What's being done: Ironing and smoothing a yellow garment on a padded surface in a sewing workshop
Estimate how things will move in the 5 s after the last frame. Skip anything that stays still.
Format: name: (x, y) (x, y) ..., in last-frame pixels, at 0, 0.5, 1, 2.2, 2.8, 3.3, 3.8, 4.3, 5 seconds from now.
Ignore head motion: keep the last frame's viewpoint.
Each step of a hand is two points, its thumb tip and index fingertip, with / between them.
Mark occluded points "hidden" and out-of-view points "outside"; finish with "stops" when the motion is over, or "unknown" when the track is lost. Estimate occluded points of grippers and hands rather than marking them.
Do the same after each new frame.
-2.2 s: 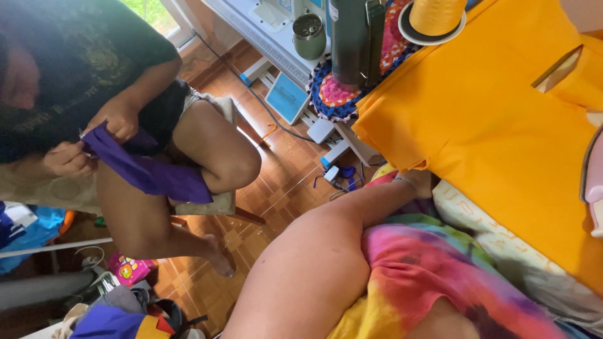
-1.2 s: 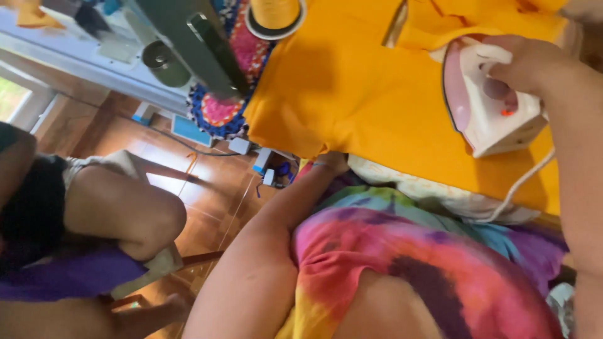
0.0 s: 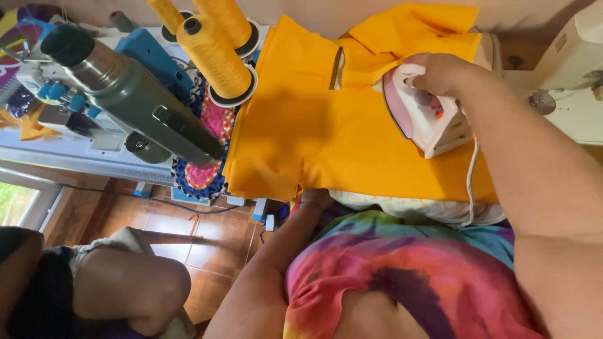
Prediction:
pink and white iron: (424, 110) (433, 111) (431, 114) (425, 122) (423, 137) (431, 130) (434, 135) outside outside
right hand: (417, 80)/(404, 64) (425, 83)/(412, 67) (421, 85)/(408, 68) (419, 94)/(400, 77) (416, 108)/(401, 88) (425, 106)/(410, 87) (422, 108)/(417, 83) outside outside

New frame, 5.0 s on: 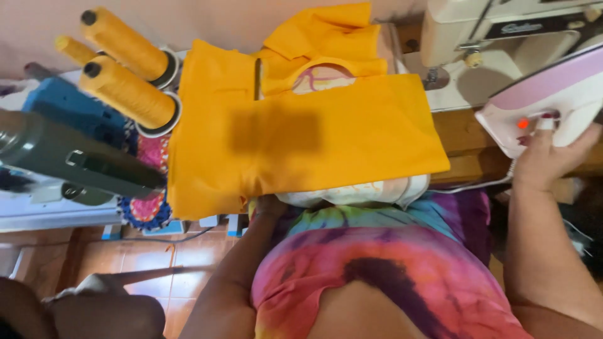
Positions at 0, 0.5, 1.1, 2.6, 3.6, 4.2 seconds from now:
pink and white iron: (546, 104) (496, 127) (496, 122) (496, 122) (496, 122) hidden
yellow sleeveless garment: (339, 127) (339, 127) (339, 122) (337, 151) (336, 146) (330, 152)
left hand: (298, 195)/(290, 180) (286, 222)/(291, 220) (275, 108)/(258, 98) (276, 220)/(272, 224) (278, 221)/(279, 223) (246, 216)/(254, 208)
right hand: (549, 115)/(579, 112) (507, 171)/(505, 160) (432, 151)/(435, 141) (448, 200)/(440, 187) (344, 49)/(334, 46) (319, 26)/(311, 18)

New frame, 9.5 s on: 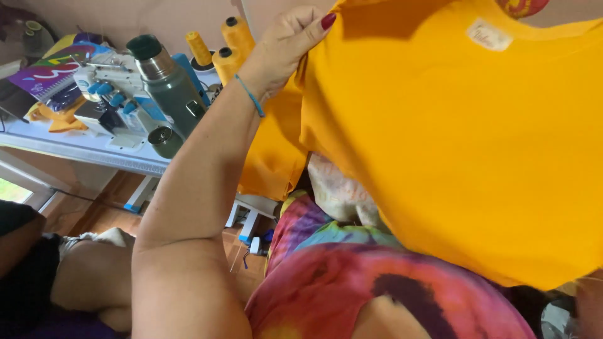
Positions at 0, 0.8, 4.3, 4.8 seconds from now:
yellow sleeveless garment: (462, 132) (375, 156) hidden (380, 123)
left hand: (328, 25)/(314, 48) (318, 34)/(318, 54) unknown

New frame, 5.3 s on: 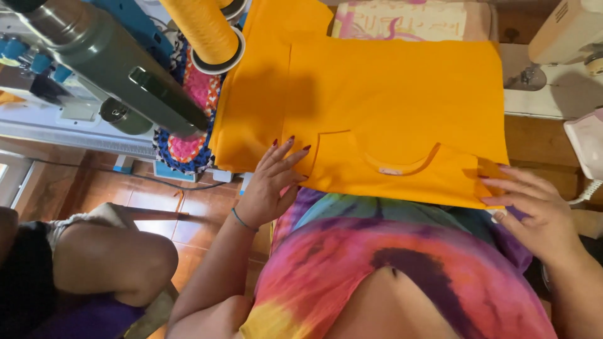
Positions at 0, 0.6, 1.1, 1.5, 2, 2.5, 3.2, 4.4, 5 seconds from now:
yellow sleeveless garment: (396, 118) (399, 98) (395, 109) (397, 107) (394, 116) (397, 115) (396, 116) (397, 115) (398, 121)
left hand: (298, 179)/(304, 180) (294, 135)/(295, 122) (296, 149)/(309, 146) (285, 143)/(311, 125) (298, 172)/(310, 157) (294, 165)/(305, 163) (334, 160)/(341, 142) (318, 132)/(337, 125) (307, 179)/(311, 166)
right hand: (493, 205)/(486, 200) (517, 159)/(522, 144) (491, 187)/(492, 153) (493, 171)/(489, 142) (466, 201)/(463, 170) (479, 201)/(472, 184) (469, 173)/(465, 156) (464, 150)/(454, 143) (462, 222)/(474, 193)

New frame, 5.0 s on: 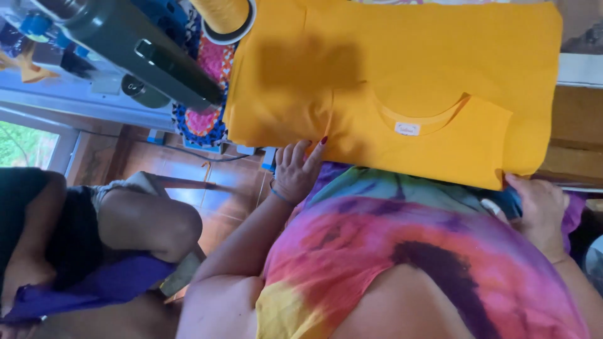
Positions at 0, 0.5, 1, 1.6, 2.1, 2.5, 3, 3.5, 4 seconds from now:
yellow sleeveless garment: (424, 94) (420, 99) (422, 88) (420, 30) (433, 30) (426, 14) (333, 31) (279, 52) (262, 35)
left hand: (319, 157)/(324, 144) (316, 163)/(327, 159) (311, 137)/(319, 128) outside (358, 83)/(365, 40) (346, 36)/(350, 37) (276, 59)/(281, 57) (243, 86)/(237, 72) (247, 71)/(245, 49)
right hand: (489, 208)/(508, 176) (497, 203)/(497, 183) (536, 180)/(529, 167) outside (488, 78)/(486, 50) (507, 43)/(510, 28) outside outside (257, 11)/outside

